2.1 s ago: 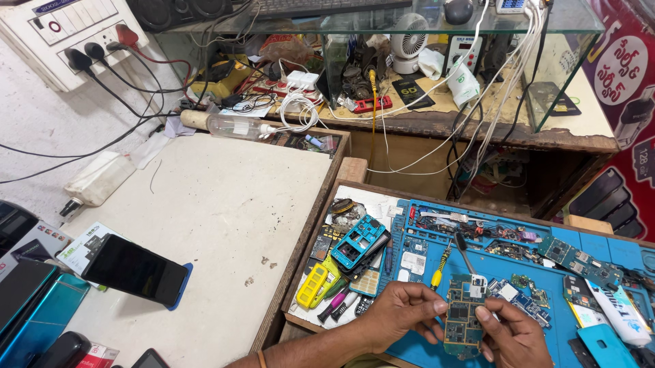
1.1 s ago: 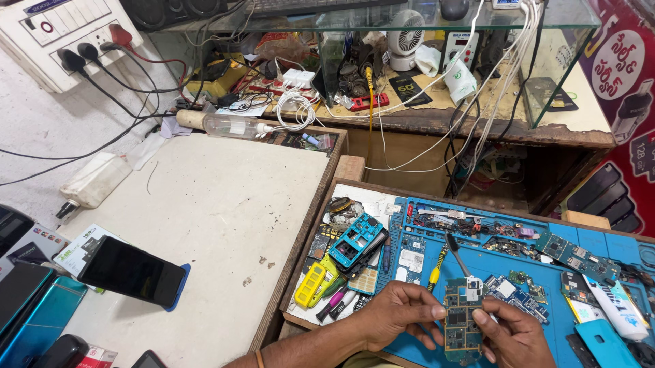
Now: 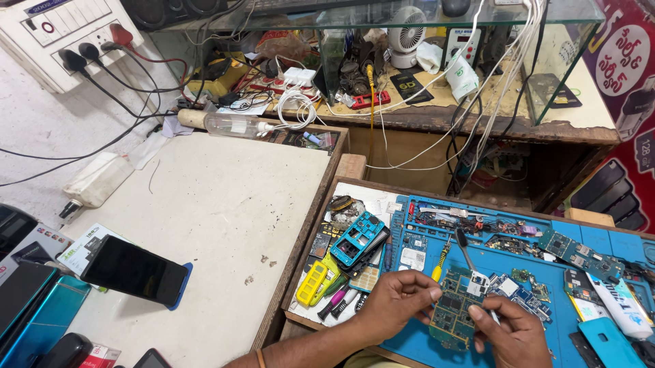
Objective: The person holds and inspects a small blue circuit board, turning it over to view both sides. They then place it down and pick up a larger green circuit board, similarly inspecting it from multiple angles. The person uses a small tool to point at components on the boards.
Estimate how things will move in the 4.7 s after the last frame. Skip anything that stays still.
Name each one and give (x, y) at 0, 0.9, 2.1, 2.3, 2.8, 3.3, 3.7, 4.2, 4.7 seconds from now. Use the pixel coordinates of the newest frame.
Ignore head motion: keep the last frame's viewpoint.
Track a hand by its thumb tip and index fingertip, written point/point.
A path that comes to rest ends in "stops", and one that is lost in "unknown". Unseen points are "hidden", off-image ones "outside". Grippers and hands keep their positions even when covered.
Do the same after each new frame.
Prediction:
left hand: (436, 294)/(441, 293) (455, 346)/(441, 275) (455, 348)/(447, 277) (456, 347)/(448, 277) (455, 345)/(441, 277) (456, 354)/(441, 278) (455, 355)/(440, 280) (440, 304)/(442, 301) (443, 308)/(447, 310)

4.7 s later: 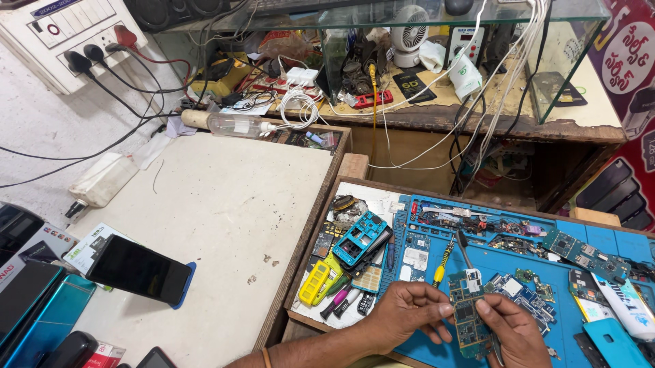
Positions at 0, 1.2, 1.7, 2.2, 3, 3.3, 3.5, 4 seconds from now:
green circuit board: (470, 312) (470, 316) (469, 315) (465, 311) (449, 304) (447, 304) (447, 304) (442, 307)
grey and white toothbrush: (469, 263) (469, 264) (469, 264) (475, 265) (497, 273) (494, 273) (494, 273) (488, 275)
left hand: (445, 308)/(450, 310) (441, 300)/(442, 305) (442, 302)/(444, 304) (440, 298)/(443, 294) (435, 292)/(445, 281) (439, 300)/(446, 284) (450, 337)/(448, 284) (447, 338)/(444, 285)
right hand: (482, 304)/(475, 301) (482, 307)/(473, 304) (482, 309)/(474, 305) (477, 309)/(476, 304) (494, 304)/(487, 295) (490, 305)/(484, 296) (490, 305)/(483, 295) (482, 310)/(478, 294)

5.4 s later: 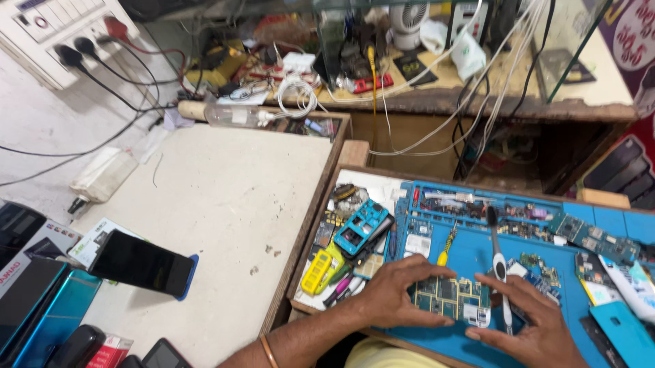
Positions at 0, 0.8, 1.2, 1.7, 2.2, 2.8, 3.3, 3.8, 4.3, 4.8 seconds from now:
grey and white toothbrush: (498, 260) (480, 264) (481, 264) (477, 269) stops
left hand: (444, 327)/(450, 275) (441, 333)/(450, 287) (440, 334)/(448, 287) (440, 338)/(449, 290) (441, 337)/(449, 290) (441, 336)/(448, 289) (440, 335)/(449, 287) (440, 332)/(449, 283) (440, 333)/(448, 289) (442, 332)/(449, 284)
right hand: (468, 331)/(477, 274) (461, 342)/(467, 285) (458, 339)/(466, 283) (461, 335)/(467, 289) (461, 333)/(466, 289) (461, 331)/(468, 289) (460, 332)/(465, 288) (457, 330)/(463, 283) (461, 330)/(466, 288) (456, 330)/(461, 280)

